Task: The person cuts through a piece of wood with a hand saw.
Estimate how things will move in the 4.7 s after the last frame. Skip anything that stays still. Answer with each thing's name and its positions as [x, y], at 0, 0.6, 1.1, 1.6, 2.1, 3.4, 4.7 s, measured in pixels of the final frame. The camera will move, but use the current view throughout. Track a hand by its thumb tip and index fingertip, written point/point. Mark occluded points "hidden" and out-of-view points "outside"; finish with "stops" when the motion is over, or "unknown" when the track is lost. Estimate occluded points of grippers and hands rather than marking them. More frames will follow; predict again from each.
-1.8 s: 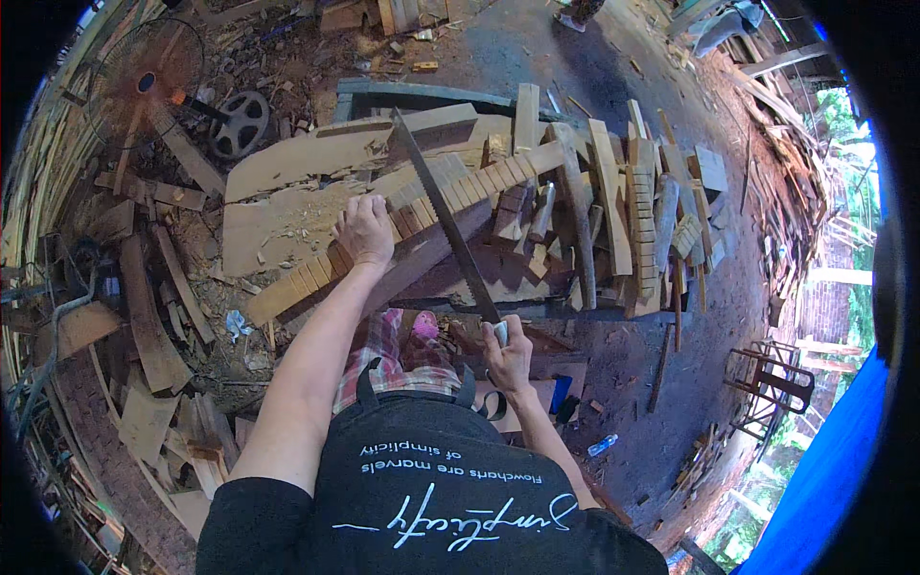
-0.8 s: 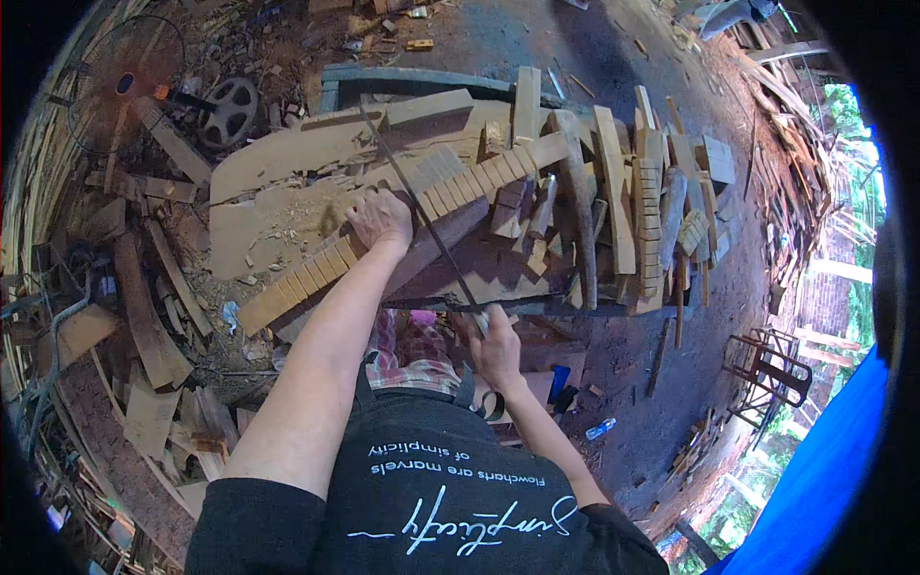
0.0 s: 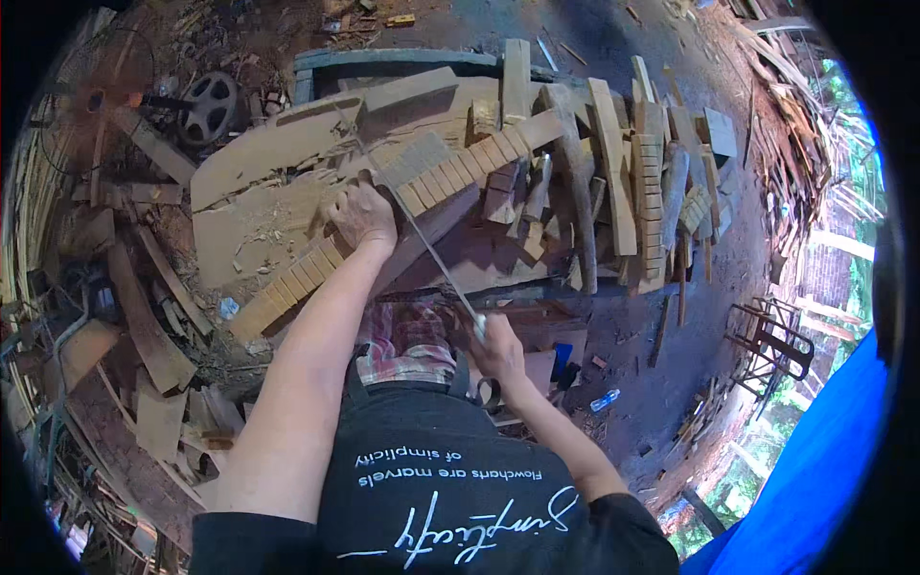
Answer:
hand saw: [420, 234] [396, 193] [393, 188] [386, 183] [388, 182] [540, 271] [467, 187]
long curved wood piece with saw notches: [391, 210] [397, 205] [397, 203] [389, 201] [392, 202] [384, 210] [312, 277]
left hand: [365, 190]/[364, 182] [367, 188]/[363, 184] [367, 186]/[365, 192] [359, 187]/[360, 190] [359, 188]/[360, 193] [408, 208]/[386, 183] [360, 265]/[328, 241]
right hand: [465, 320]/[475, 312] [443, 288]/[454, 281] [443, 281]/[451, 269] [435, 274]/[445, 267] [435, 269]/[444, 263] [539, 376]/[546, 377] [499, 288]/[505, 286]

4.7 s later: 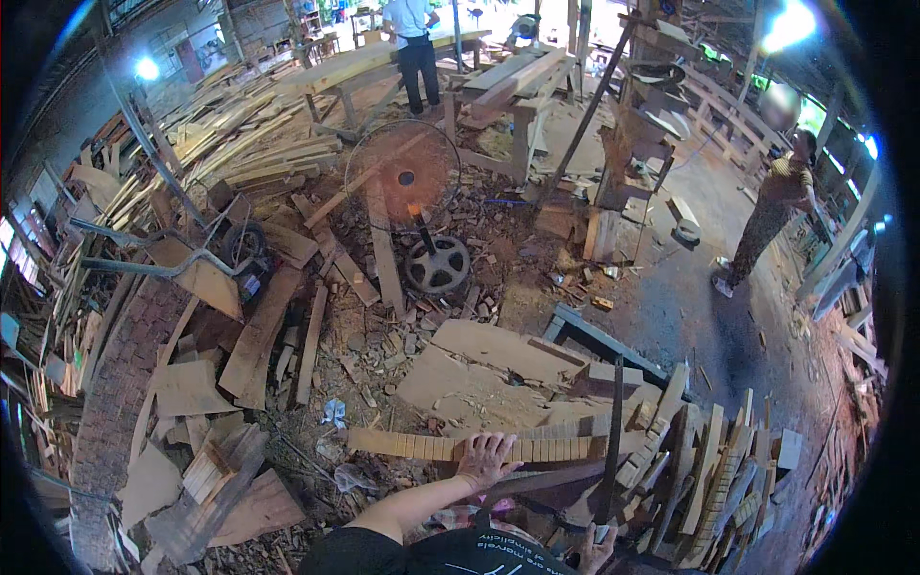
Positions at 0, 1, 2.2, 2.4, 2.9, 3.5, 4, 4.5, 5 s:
hand saw: [612, 453] [616, 447] [600, 447] [599, 450] [600, 443] [600, 425] [602, 423] [601, 433] [601, 424]
long curved wood piece with saw notches: [482, 450] [486, 449] [503, 443] stops
left hand: [519, 464]/[511, 436] [517, 463]/[508, 437] [583, 414]/[571, 420] [578, 413]/[568, 421] stops
right hand: [593, 527]/[597, 526] [611, 526]/[618, 519] [596, 530]/[610, 517] [598, 529]/[610, 522] [604, 509]/[615, 510] [607, 496]/[617, 497] [602, 494]/[613, 493] [604, 510]/[614, 511] [605, 499]/[616, 502]

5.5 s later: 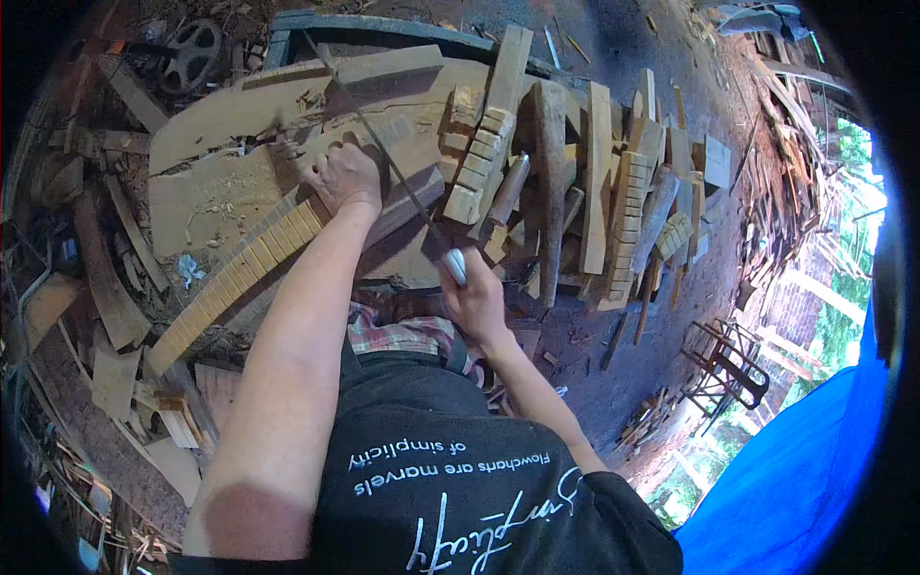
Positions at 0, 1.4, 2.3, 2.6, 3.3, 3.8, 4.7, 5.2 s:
hand saw: [387, 157] [395, 175] [387, 160] [392, 163] [405, 194] [414, 210] stops
right hand: [445, 271]/[461, 274] [453, 291]/[469, 289] [443, 269]/[460, 265] [444, 272]/[463, 270] [457, 302]/[476, 301] [468, 319]/[481, 316] stops

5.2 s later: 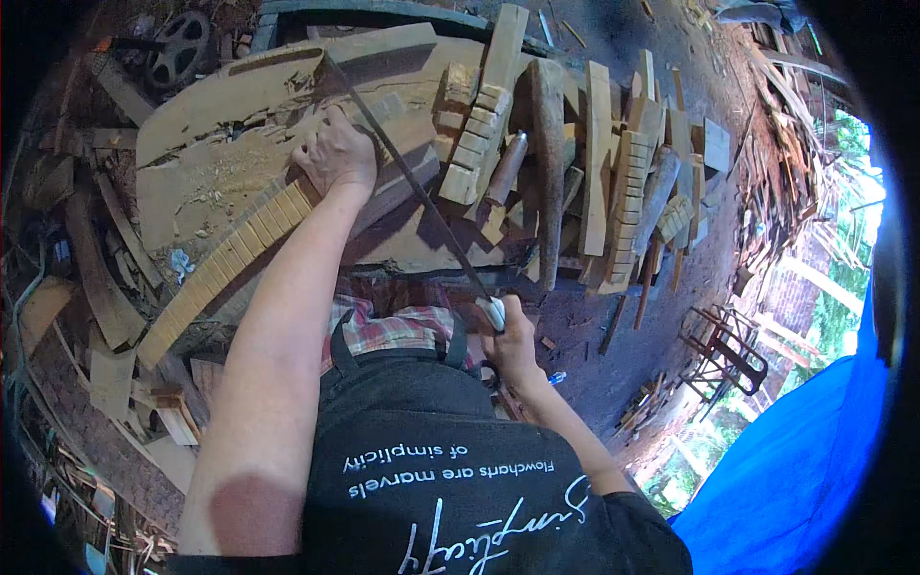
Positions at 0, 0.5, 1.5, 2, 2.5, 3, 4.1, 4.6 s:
hand saw: [414, 185] [417, 185] [416, 171] [406, 155] [398, 142] [397, 129] [478, 146] [418, 161]
left hand: [346, 119]/[342, 123] [346, 124]/[341, 119] [350, 121]/[344, 118] [350, 122]/[344, 116] [354, 119]/[347, 110] [355, 122]/[349, 116] [341, 110]/[342, 112] [381, 167]/[352, 127]
right hand: [473, 304]/[487, 298] [473, 304]/[488, 302] [472, 288]/[487, 281] [458, 266]/[476, 259] [451, 249]/[467, 242] [446, 241]/[464, 236] [512, 278]/[525, 274] [476, 281]/[490, 265]

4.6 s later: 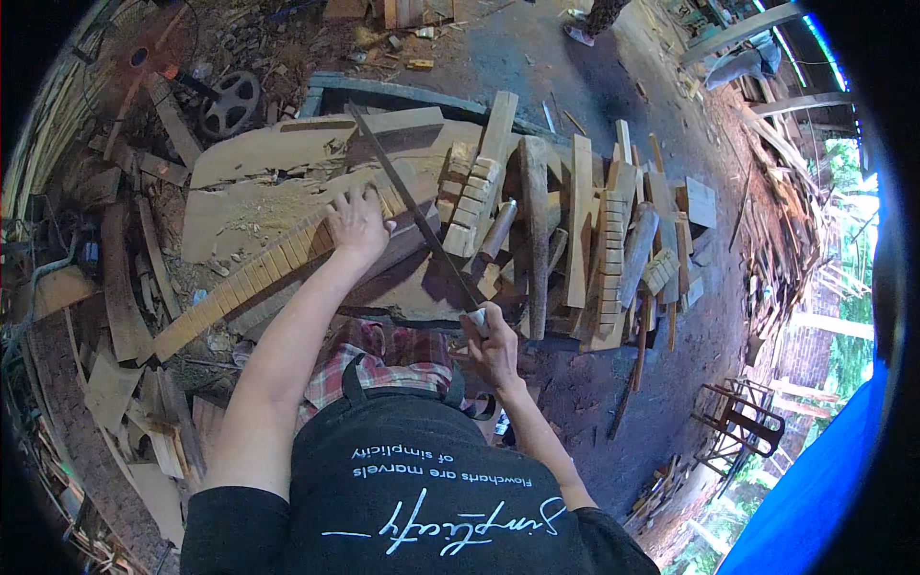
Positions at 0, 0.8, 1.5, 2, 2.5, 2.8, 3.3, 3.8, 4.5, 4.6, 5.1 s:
hand saw: [418, 217] [404, 211] [414, 224] [412, 200] [398, 213] [388, 197] [376, 183] [372, 184] [403, 218] [380, 186] [376, 177]
left hand: [389, 225]/[368, 188] [373, 215]/[362, 200] [375, 213]/[356, 194] [368, 192]/[351, 179] [344, 192]/[342, 201] [346, 195]/[344, 205] [346, 192]/[341, 205] [336, 200]/[335, 210] [346, 199]/[345, 210] [344, 195]/[342, 209] [344, 191]/[340, 208]
right hand: [465, 324]/[478, 310] [447, 304]/[459, 299] [447, 304]/[463, 294] [452, 294]/[472, 290] [460, 304]/[472, 299] [442, 284]/[452, 278] [422, 269]/[435, 263] [423, 263]/[430, 255] [452, 306]/[464, 297] [433, 275]/[443, 266] [421, 260]/[431, 251]

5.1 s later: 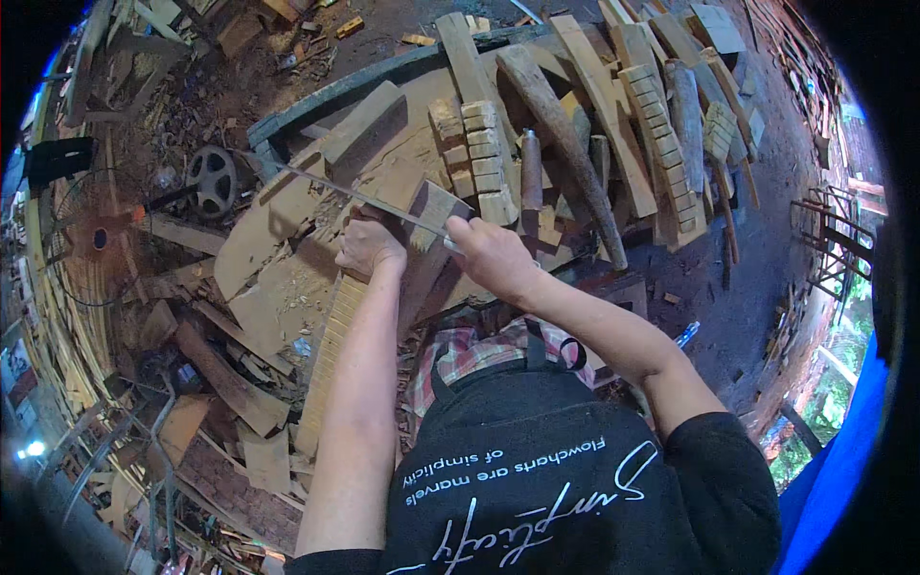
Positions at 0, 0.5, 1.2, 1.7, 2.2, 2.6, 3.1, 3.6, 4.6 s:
hand saw: [374, 201] [382, 201] [424, 222] [398, 215] [394, 204] [407, 214] [389, 201] [376, 199] [368, 201]
right hand: [467, 254]/[472, 240] [468, 255]/[477, 241] [514, 278]/[521, 266] [491, 268]/[500, 253] [481, 260]/[488, 243] [504, 271]/[507, 252] [487, 258]/[491, 245] [469, 249]/[470, 234] [481, 255]/[483, 243]

